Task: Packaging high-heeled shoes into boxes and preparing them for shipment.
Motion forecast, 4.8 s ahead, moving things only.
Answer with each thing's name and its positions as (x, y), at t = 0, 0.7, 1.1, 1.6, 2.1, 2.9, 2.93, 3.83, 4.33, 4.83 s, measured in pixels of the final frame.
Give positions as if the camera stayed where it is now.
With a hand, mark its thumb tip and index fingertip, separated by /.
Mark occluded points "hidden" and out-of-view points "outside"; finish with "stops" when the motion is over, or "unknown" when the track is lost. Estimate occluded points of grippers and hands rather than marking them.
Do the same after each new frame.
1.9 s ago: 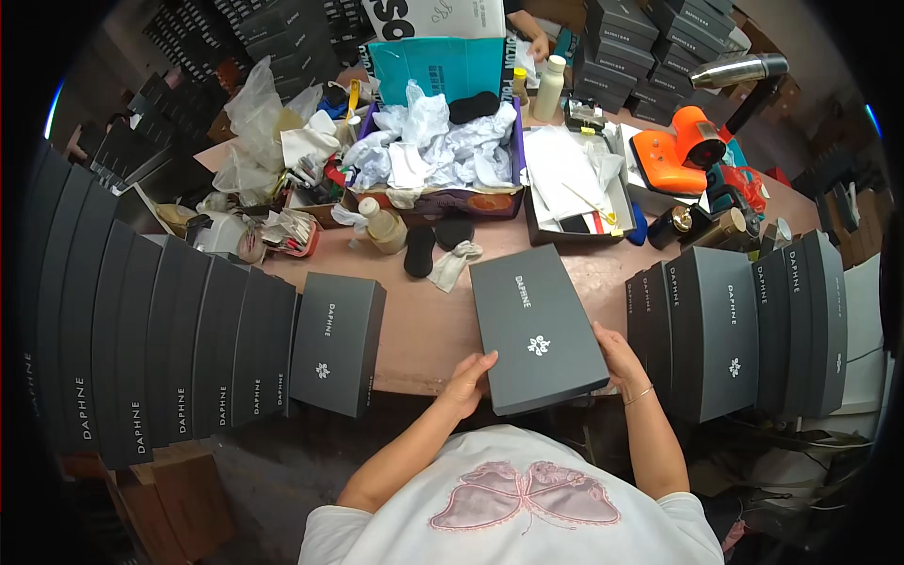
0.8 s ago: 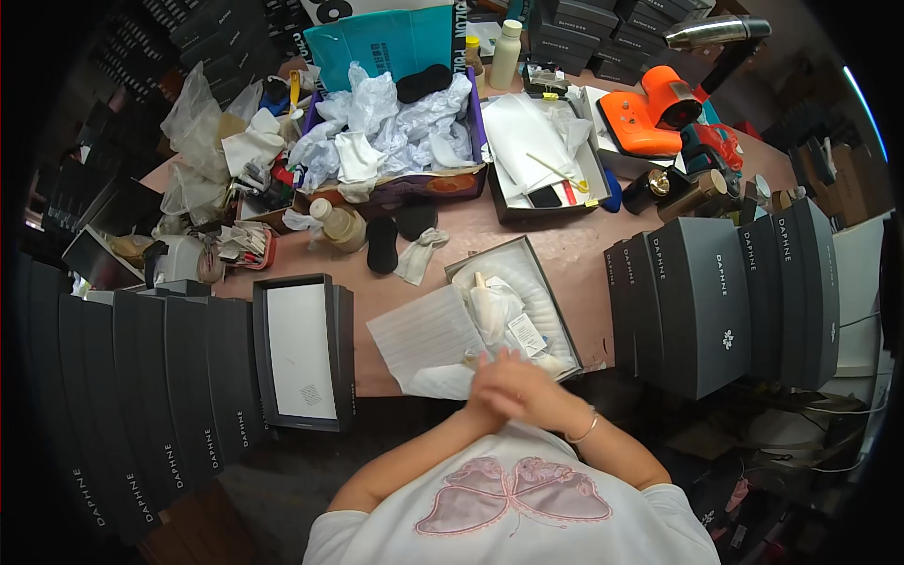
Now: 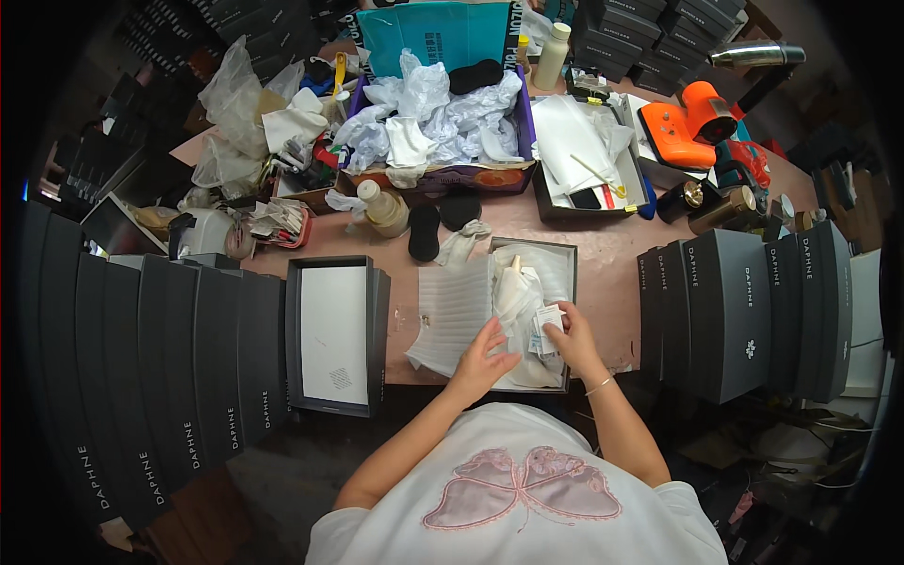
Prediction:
gray shoebox base: (531, 314) (531, 314) (531, 314) (531, 314) (531, 314) (494, 318) (498, 320) (505, 315) stops
translucent ribbed foam sheet: (456, 314) (456, 314) (475, 312) (480, 318) (519, 316) (491, 318) (494, 321) (501, 325) (508, 328) (508, 328)
small white printed tags: (545, 326) (476, 340) (515, 331) (502, 366) (502, 366) (502, 366) (502, 366) hidden hidden hidden
tiny clear accessory packet: (425, 322) (425, 322) (425, 322) (421, 313) (516, 315) hidden hidden hidden hidden hidden
cream high-heeled shoe with bow: (514, 304) (577, 312) (619, 297) (619, 297) (619, 297) (619, 297) (619, 297) (503, 318) (472, 335) (519, 322)
white shoe dust bag: (516, 311) (574, 323) (620, 306) (620, 306) (620, 306) (620, 306) (620, 306) (488, 309) (418, 332) (418, 309)
left hand: (508, 346)/(506, 329) (471, 330)/(477, 322) (514, 342)/(491, 323) (419, 312)/(418, 304) (477, 319)/(478, 303) (446, 345)/(442, 331) (448, 346)/(442, 332) (458, 330)/(462, 310) (356, 322)/(382, 312) (438, 327)/(417, 279)
right hand: (540, 328)/(543, 308) (584, 349)/(587, 334) (543, 325)/(547, 310) (605, 323)/(600, 315) (606, 326)/(602, 316) (529, 316)/(529, 300) (525, 320)/(529, 302) (498, 342)/(492, 310) (528, 339)/(532, 298) (570, 326)/(572, 300)

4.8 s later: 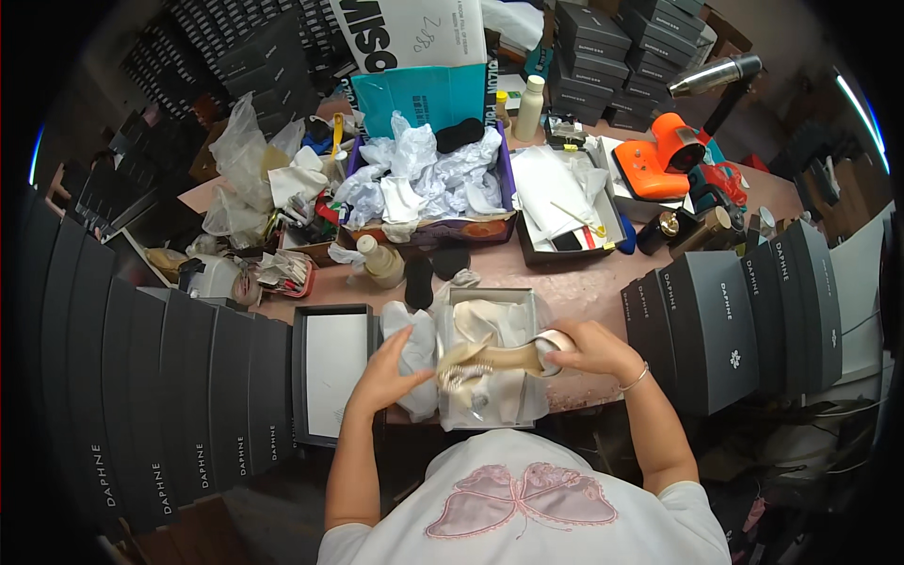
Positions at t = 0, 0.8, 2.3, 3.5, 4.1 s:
cream high-heeled shoe with bow: (503, 359) (447, 407) (464, 391) (463, 405) (471, 409)
white curved shoe stuffing: hidden (436, 386) (471, 343) stops
left hand: (429, 369)/(408, 327) (411, 395)/(447, 380) (426, 377)/(449, 365) (411, 360)/(437, 359) (434, 389)/(470, 380)
right hand: (550, 358)/(551, 335) (439, 404)/(436, 369) (425, 380)/(437, 370) (415, 396)/(426, 401) (512, 352)/(501, 342)

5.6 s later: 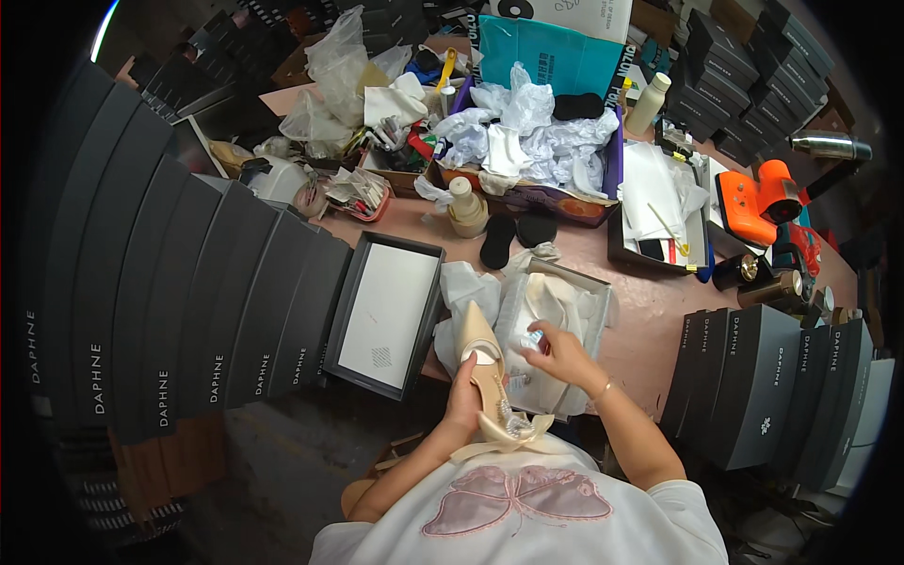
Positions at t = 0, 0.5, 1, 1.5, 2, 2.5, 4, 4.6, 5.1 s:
cream high-heeled shoe with bow: (489, 379) (520, 370) (533, 370) (534, 368) (521, 345) (508, 328) (653, 354) (636, 353) (636, 353)
white shoe dust bag: (559, 321) (559, 321) (559, 321) (559, 321) (559, 321) (559, 321) (559, 321) (560, 314) (591, 325)
white curved shoe stuffing: (527, 342) (517, 344) (532, 346) (536, 353) (522, 322) (508, 291) (662, 333) hidden hidden
left hand: (472, 355)/(491, 355) (508, 353)/(514, 343) (508, 347)/(540, 347) (513, 348)/(538, 345) (517, 321)/(553, 297) (504, 296)/(539, 294) (521, 314)/(522, 309) (526, 329)/(524, 333) (528, 350)/(538, 352)
right hand: (523, 353)/(534, 337) (516, 358)/(525, 336) (535, 365)/(528, 348) (535, 370)/(540, 357) (571, 378)/(578, 341) (514, 433)/(516, 398) (632, 401)/(647, 373) (541, 320)/(557, 286) (576, 321)/(581, 301)

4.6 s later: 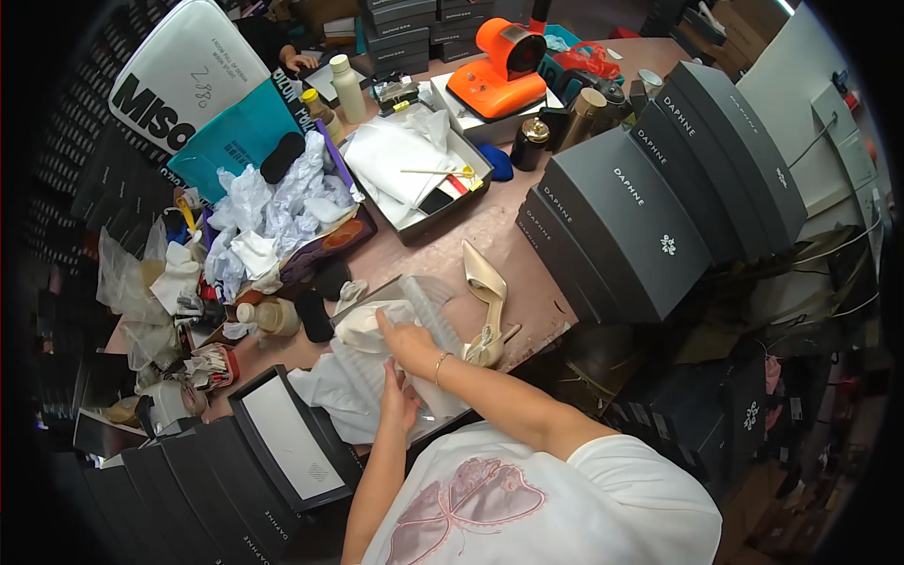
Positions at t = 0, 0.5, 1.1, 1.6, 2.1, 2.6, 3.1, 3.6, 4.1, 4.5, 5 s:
cream high-heeled shoe with bow: (384, 339) (374, 344) (363, 382) (362, 406) (414, 268) (376, 404) (403, 416) (384, 421) (360, 420) (385, 427) (388, 401)
white shoe dust bag: (384, 339) (380, 346) (380, 370) (400, 382) (370, 379) (379, 345) stops
white curved shoe stuffing: hidden hidden hidden hidden hidden (395, 354) (392, 334) (388, 316) stops
left hand: (390, 362)/(399, 360) (392, 385)/(407, 374) (361, 361)/(373, 351) (318, 382)/(336, 365) (456, 382)/(453, 377) (392, 387)/(412, 373) (416, 403)/(416, 387) (391, 407)/(395, 390) (337, 415)/(366, 382) (324, 367)/(354, 352) (326, 338)/(352, 336)
right hand: (395, 344)/(381, 309) (394, 338)/(385, 318) (393, 316)/(398, 305) (445, 395)/(422, 364) (469, 283)/(475, 242) (400, 366)/(385, 349) (416, 390)/(411, 382) (385, 385)/(381, 379) (351, 422)/(357, 401) (353, 423)/(354, 399) (344, 403)/(349, 374)

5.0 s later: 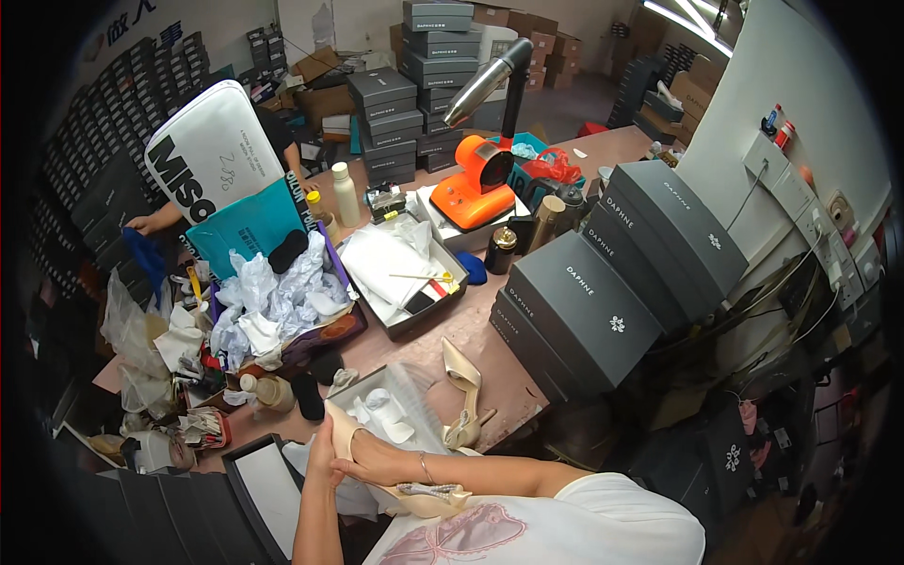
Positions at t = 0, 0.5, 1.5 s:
cream high-heeled shoe with bow: (379, 465) (377, 475) (396, 483)
white teardrop toe insert: (394, 421) (394, 421) (374, 469)
left hand: (323, 413)/(345, 414) (328, 447)/(347, 435) (358, 476)/(379, 463)
right hand: (337, 467)/(342, 446) (337, 480)/(349, 464) (390, 483)/(394, 476)

